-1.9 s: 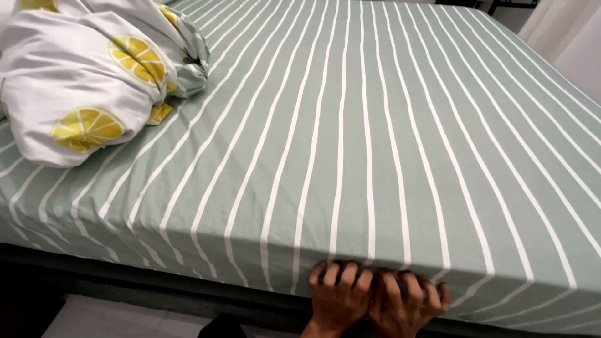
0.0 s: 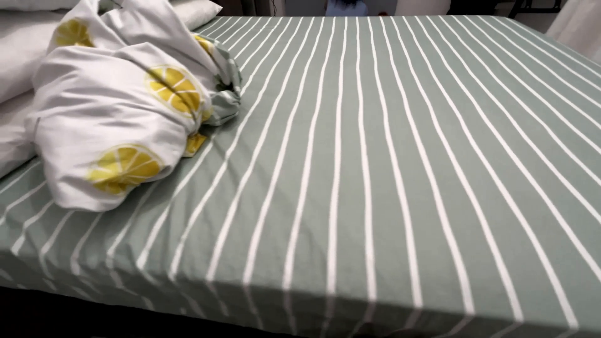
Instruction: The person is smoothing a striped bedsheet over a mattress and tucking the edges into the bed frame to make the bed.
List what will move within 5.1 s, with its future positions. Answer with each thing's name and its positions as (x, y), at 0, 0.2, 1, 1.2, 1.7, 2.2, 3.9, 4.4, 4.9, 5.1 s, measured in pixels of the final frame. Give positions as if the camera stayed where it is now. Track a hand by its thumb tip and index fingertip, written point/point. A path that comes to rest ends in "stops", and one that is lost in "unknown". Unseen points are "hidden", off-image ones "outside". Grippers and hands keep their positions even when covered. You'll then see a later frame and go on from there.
green and white striped bedsheet: hidden (350, 171) (284, 162) (289, 153) (287, 161) (297, 164) (342, 169) (343, 172) (345, 174) (348, 170)

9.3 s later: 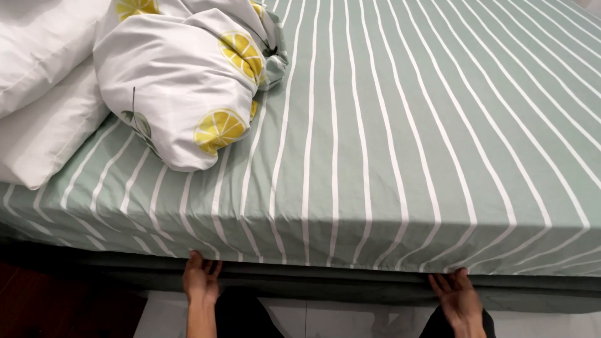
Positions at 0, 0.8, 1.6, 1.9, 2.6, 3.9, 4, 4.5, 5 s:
left hand: (191, 252)/(197, 247) (186, 250)/(191, 245) (171, 251)/(175, 250) (169, 248)/(175, 248) (214, 248)/(210, 241) (248, 254)/(246, 262) (248, 254)/(249, 260) (248, 253)/(246, 247) (246, 253)/(249, 255)
right hand: (467, 268)/(454, 262) (469, 268)/(458, 267) (482, 271)/(477, 273) (479, 264)/(479, 268) (426, 263)/(426, 261) (335, 260)/(331, 265) (336, 260)/(335, 267) (336, 259)/(332, 268) (287, 262)/(288, 267)

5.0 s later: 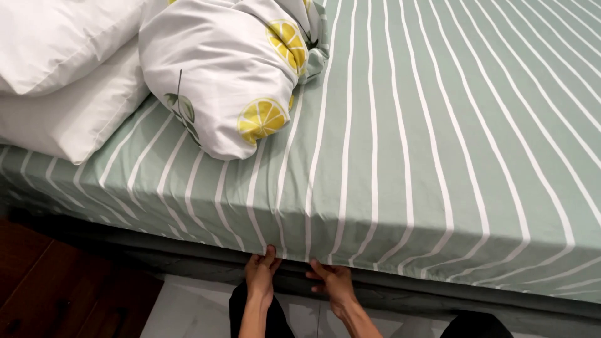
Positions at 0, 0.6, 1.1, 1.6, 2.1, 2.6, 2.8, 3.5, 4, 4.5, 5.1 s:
green and white striped bedsheet: (398, 127) (391, 132) (393, 134) (394, 134) (395, 130) (396, 132) (395, 131) (391, 134) (389, 135) (390, 133) (386, 131)
left hand: (270, 245)/(272, 247) (240, 246)/(245, 256) (244, 241)/(249, 248) (207, 239)/(213, 235) (195, 233)/(199, 242) (175, 232)/(181, 236) (175, 232)/(181, 234) (173, 234)/(181, 236) (170, 233)/(180, 240) (244, 247)/(244, 245) (238, 243)/(243, 250)
right hand: (311, 258)/(310, 263) (285, 256)/(282, 268) (278, 256)/(276, 258) (266, 250)/(264, 260) (266, 251)/(264, 260) (267, 252)/(265, 262) (281, 255)/(278, 258) (307, 257)/(301, 267) (306, 256)/(300, 267) (306, 256)/(299, 266) (309, 277)/(311, 290)

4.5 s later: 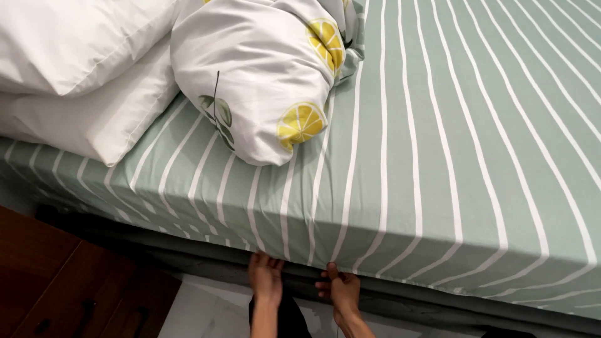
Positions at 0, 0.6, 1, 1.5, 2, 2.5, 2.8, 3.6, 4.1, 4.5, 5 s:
green and white striped bedsheet: (423, 137) (422, 135) (424, 133) (418, 131) (415, 130) (414, 129) (417, 129) (427, 132) (430, 133) (430, 132) (435, 134)
left hand: (267, 250)/(266, 249) (261, 246)/(266, 254) (259, 244)/(265, 253) (260, 247)/(266, 256) (261, 245)/(269, 253) (260, 245)/(269, 250) (261, 244)/(268, 250) (234, 240)/(233, 246) (198, 234)/(206, 235) (198, 234)/(203, 241) (153, 225)/(159, 223)
right hand: (331, 262)/(323, 272) (339, 287)/(339, 299) (301, 216)/(305, 168) (345, 131)/(346, 112) (343, 128)/(350, 106) (287, 233)/(280, 182) (281, 290)/(261, 250) (274, 261)/(264, 243) (267, 269)/(260, 245) (233, 257)/(224, 236) (234, 252)/(223, 233)

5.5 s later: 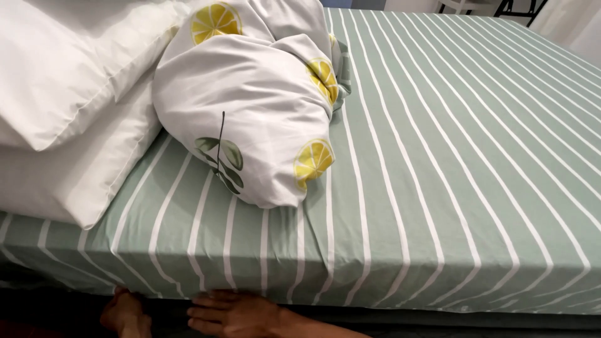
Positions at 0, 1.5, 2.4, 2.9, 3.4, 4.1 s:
green and white striped bedsheet: (423, 164) (410, 163) (421, 167) (423, 166) (405, 169) (389, 173)
left hand: (120, 287)/(128, 288) (87, 290)/(95, 283) (113, 285)/(73, 287) (96, 295)/(59, 292) (62, 290)/(47, 285) (110, 273)/(90, 277)
right hand: outside/(188, 323) (207, 319)/(184, 296) (204, 326)/(185, 306) (211, 316)/(189, 302) (207, 329)/(186, 311) (201, 327)/(182, 313)

